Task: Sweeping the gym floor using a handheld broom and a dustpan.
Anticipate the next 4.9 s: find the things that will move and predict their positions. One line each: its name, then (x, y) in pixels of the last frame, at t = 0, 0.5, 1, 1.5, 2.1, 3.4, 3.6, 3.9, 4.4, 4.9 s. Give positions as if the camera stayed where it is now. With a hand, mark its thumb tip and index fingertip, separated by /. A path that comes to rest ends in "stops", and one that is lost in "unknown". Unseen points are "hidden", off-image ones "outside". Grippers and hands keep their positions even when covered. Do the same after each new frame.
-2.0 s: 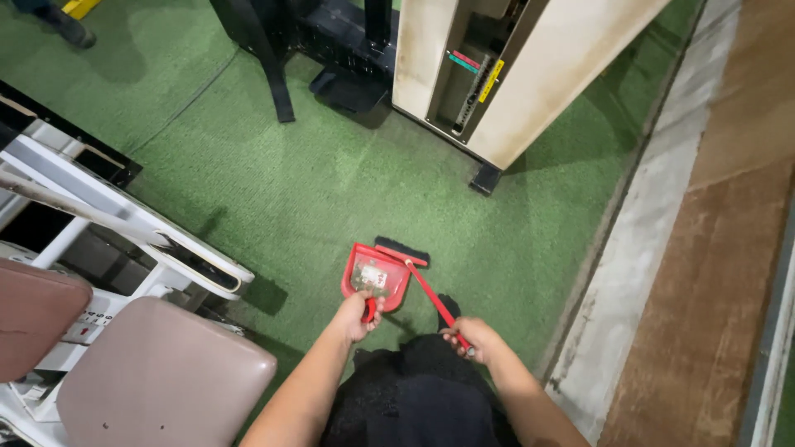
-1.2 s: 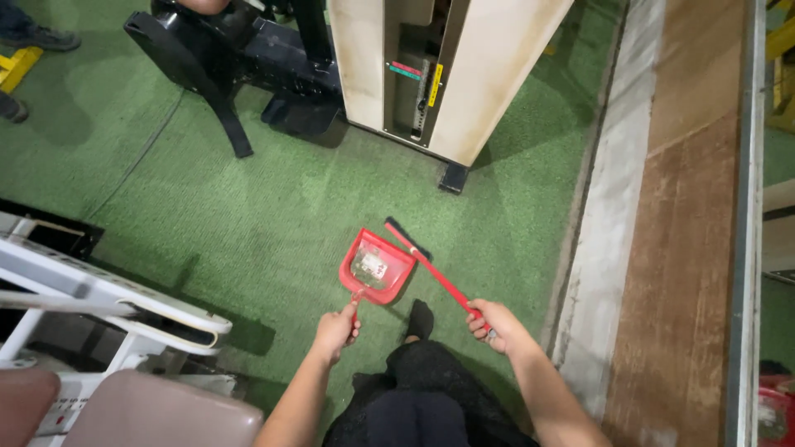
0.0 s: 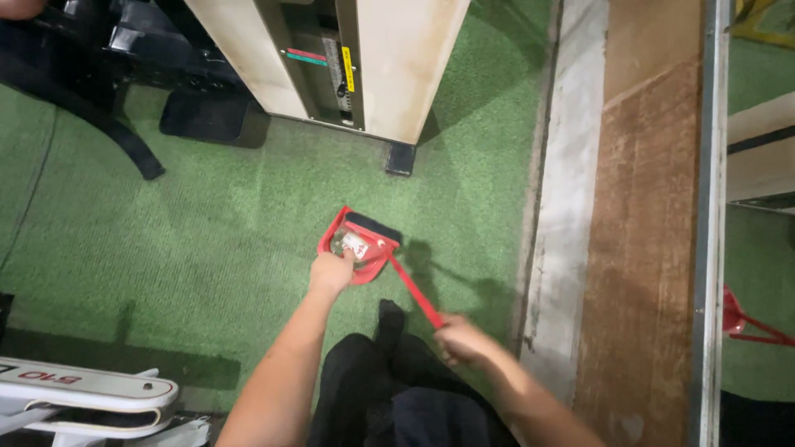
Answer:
red long-handled dustpan: (354, 248) (353, 246) (306, 277) (214, 349) (162, 395) (143, 399) (138, 398) (123, 400) (135, 390) (189, 377)
red broom with black bristles: (407, 281) (453, 227) (358, 272) (315, 268) (250, 325) (233, 316) (214, 379) (188, 315) (222, 292) (266, 403)
left hand: (348, 249)/(338, 267) (341, 251)/(333, 271) (272, 314)/(277, 333) (186, 392)/(202, 411) (151, 428)/(176, 446) (132, 410)/(159, 430) (131, 410)/(156, 429) (120, 417)/(146, 437) (128, 411)/(153, 432) (174, 408)/(185, 431)
right hand: (437, 339)/(428, 316) (457, 271)/(455, 266) (415, 310)/(404, 299) (340, 306)/(342, 309) (321, 344)/(307, 334) (275, 354)/(284, 348) (272, 419)/(262, 395) (248, 338)/(251, 337) (278, 338)/(281, 326) outside/(345, 418)

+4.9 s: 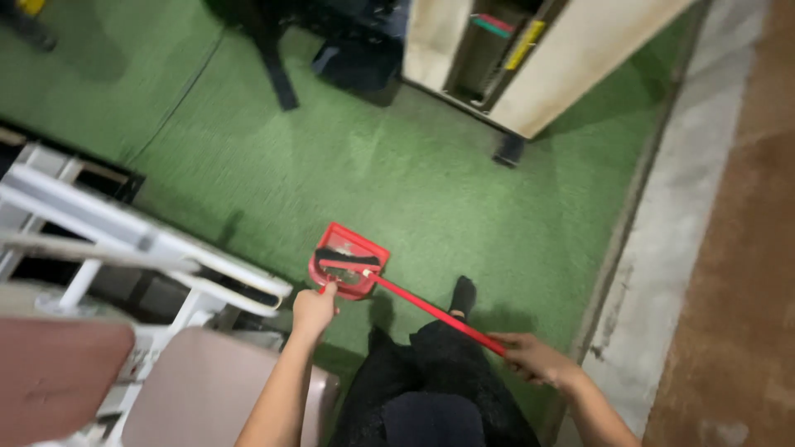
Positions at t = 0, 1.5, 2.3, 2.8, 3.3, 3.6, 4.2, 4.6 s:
red long-handled dustpan: (348, 262) (601, 167) (612, 140) (645, 127) (650, 103) (659, 96) stops
red broom with black bristles: (416, 300) (623, 221) (626, 184) (703, 142) (724, 91) (669, 143) (728, 82) (676, 139)
left hand: (332, 284)/(332, 309) (595, 176)/(580, 196) (616, 160)/(606, 177) (638, 142)/(628, 163) (646, 120)/(640, 143) (655, 108)/(651, 131) (659, 106)/(646, 127) (664, 99)/(652, 119)
right hand: (505, 355)/(487, 332) (649, 277)/(633, 264) (620, 232)/(622, 226) (731, 191)/(707, 188) (725, 129)/(713, 127) (685, 190)/(681, 173) (737, 121)/(724, 117) (707, 190)/(695, 174)

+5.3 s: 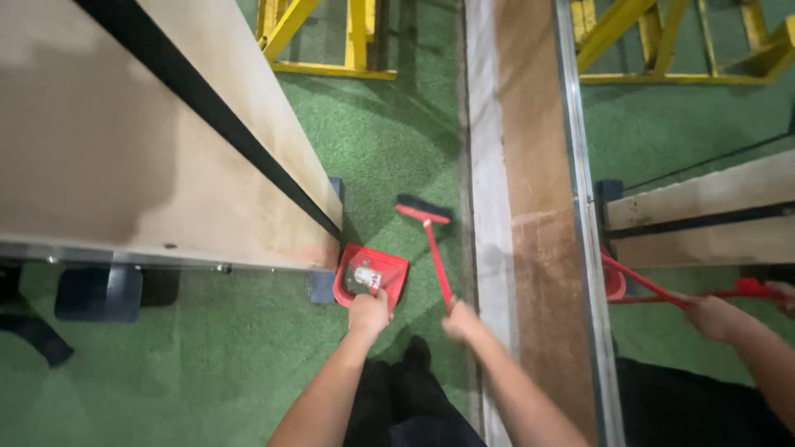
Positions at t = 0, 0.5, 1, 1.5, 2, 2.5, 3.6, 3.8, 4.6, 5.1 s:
red long-handled dustpan: (370, 277) (366, 276) (365, 276) (369, 270) (397, 232) (402, 226) (404, 226) (402, 225) (390, 220) (382, 171)
red broom with black bristles: (437, 258) (432, 287) (417, 284) (431, 255) (453, 186) (463, 214) (473, 186) (463, 209) (439, 210) (458, 115)
left hand: (383, 289)/(385, 313) (380, 287)/(383, 315) (381, 288)/(382, 314) (382, 297)/(376, 316) (392, 260)/(377, 280) (404, 237)/(391, 252) (409, 229)/(393, 243) (407, 232)/(392, 246) (381, 232)/(383, 249) (384, 206)/(383, 229)
right hand: (446, 318)/(447, 302) (485, 347)/(472, 326) (424, 347)/(425, 324) (484, 297)/(471, 282) (469, 226)/(464, 223) (520, 238)/(500, 232) (507, 224)/(499, 222) (484, 253)/(473, 246) (478, 232)/(484, 244) (485, 139)/(488, 142)

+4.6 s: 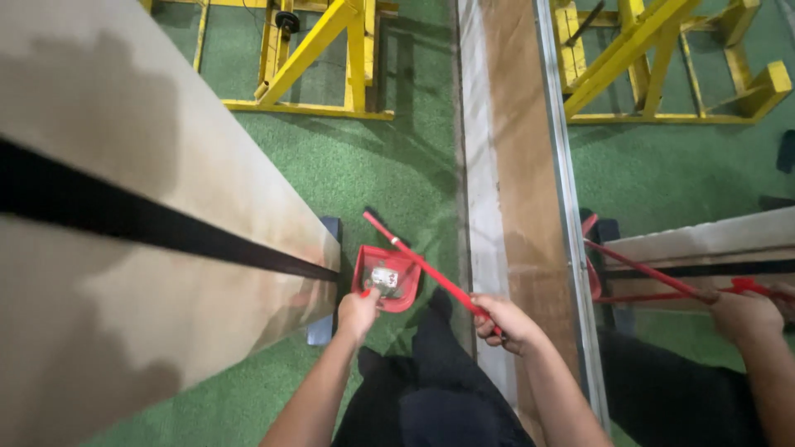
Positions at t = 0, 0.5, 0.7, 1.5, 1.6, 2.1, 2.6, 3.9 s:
red long-handled dustpan: (386, 277) (378, 225) (379, 221) (379, 215) (378, 212) (381, 211) (380, 215) (385, 170)
red broom with black bristles: (435, 274) (453, 174) (450, 163) (436, 163) (432, 142) (427, 204) (448, 163) (423, 158)
left hand: (378, 291)/(379, 306) (380, 261)/(379, 283) (387, 248)/(381, 267) (384, 229)/(376, 246) (384, 230)/(375, 249) (383, 221)/(372, 239) (384, 223)/(372, 242) (380, 203)/(378, 225)
right hand: (473, 298)/(479, 310) (479, 198)/(482, 201) (467, 195)/(464, 194) (479, 190)/(471, 187) (463, 175)/(461, 172) (476, 229)/(466, 231) (494, 173)/(480, 173) (461, 187)/(462, 190)

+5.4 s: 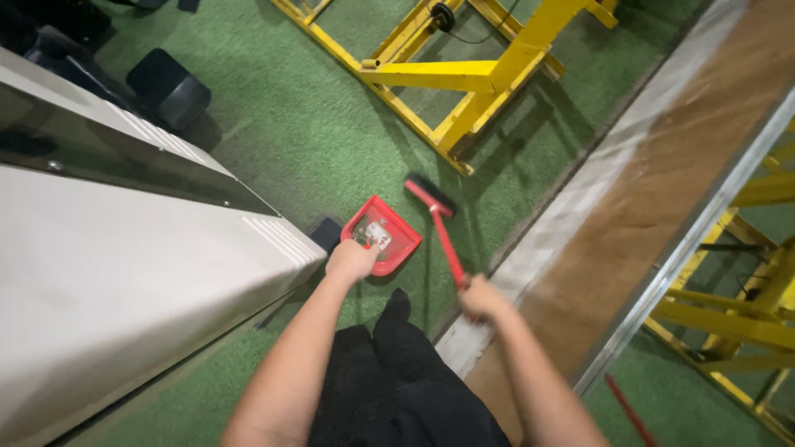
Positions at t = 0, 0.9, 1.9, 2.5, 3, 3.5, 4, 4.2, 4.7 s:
red long-handled dustpan: (380, 236) (373, 221) (359, 212) (366, 219) (364, 210) (378, 200) (357, 175) (356, 172) (351, 167)
red broom with black bristles: (445, 241) (445, 211) (401, 225) (382, 221) (379, 197) (402, 158) (387, 123) (402, 168) (378, 99)
left hand: (379, 246)/(359, 257) (364, 241)/(360, 258) (361, 220)/(351, 233) (358, 212)/(348, 227) (348, 222)/(351, 241) (366, 227)/(370, 249) (356, 207)/(368, 228) (353, 190)/(358, 209) (344, 173)/(350, 198)
right hand: (464, 291)/(460, 289) (460, 256)/(460, 258) (419, 273)/(418, 279) (414, 246)/(416, 252) (401, 200)/(408, 201) (421, 149)/(425, 151) (420, 144)/(417, 150) (438, 184)/(432, 189) (426, 112)/(425, 118)

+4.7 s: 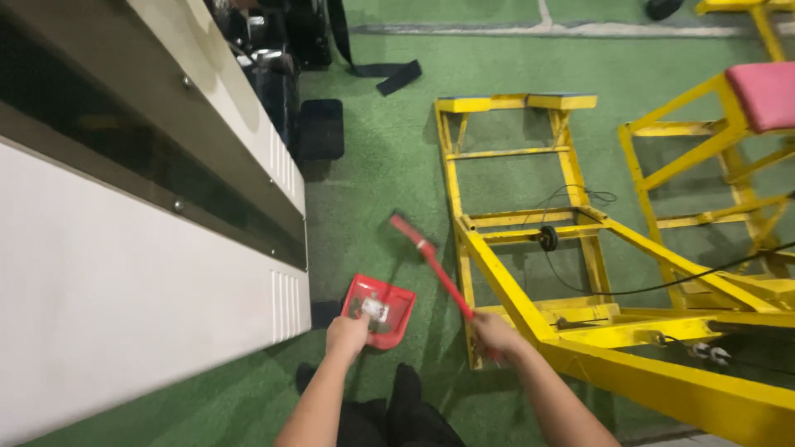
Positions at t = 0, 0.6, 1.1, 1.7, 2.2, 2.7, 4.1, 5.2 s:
red long-handled dustpan: (378, 310) (382, 309) (381, 309) (379, 318) (370, 290) (327, 252) (328, 241) (335, 248)
red broom with black bristles: (443, 277) (424, 334) (434, 295) (429, 345) (416, 305) (384, 253) (389, 206) (382, 211)
left hand: (368, 312)/(357, 330) (362, 316)/(355, 337) (364, 319)/(353, 337) (366, 340)/(362, 362) (344, 305)/(343, 332) (326, 275)/(328, 301) (317, 254)/(316, 260) (330, 259)/(323, 264)
right hand: (470, 319)/(466, 321) (470, 376)/(462, 363) (449, 340)/(450, 337) (460, 374)/(453, 363) (440, 312)/(445, 322) (409, 279)/(415, 283) (437, 192)/(428, 197) (405, 252)/(409, 251)

